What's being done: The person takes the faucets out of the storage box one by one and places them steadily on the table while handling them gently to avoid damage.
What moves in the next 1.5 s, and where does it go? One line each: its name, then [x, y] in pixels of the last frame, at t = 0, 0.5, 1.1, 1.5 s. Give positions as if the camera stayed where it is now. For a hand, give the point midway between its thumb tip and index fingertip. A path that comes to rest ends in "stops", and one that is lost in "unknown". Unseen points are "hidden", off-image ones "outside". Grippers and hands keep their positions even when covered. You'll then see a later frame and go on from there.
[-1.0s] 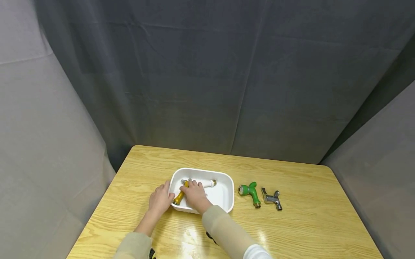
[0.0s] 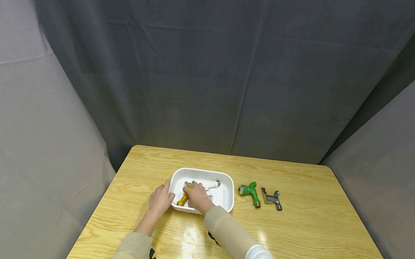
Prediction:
yellow faucet: [187, 194] [189, 188] [193, 182] [201, 176]
right hand: [193, 195] [195, 189] [200, 182] [206, 177]

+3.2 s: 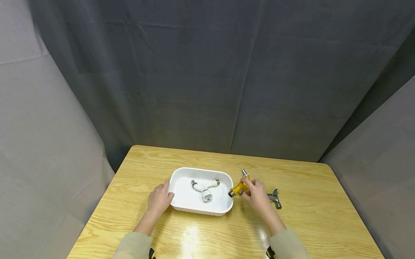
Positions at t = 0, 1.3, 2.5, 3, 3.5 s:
yellow faucet: [243, 186] [246, 210] stops
right hand: [247, 185] [251, 207] [250, 209] [245, 189] [229, 179]

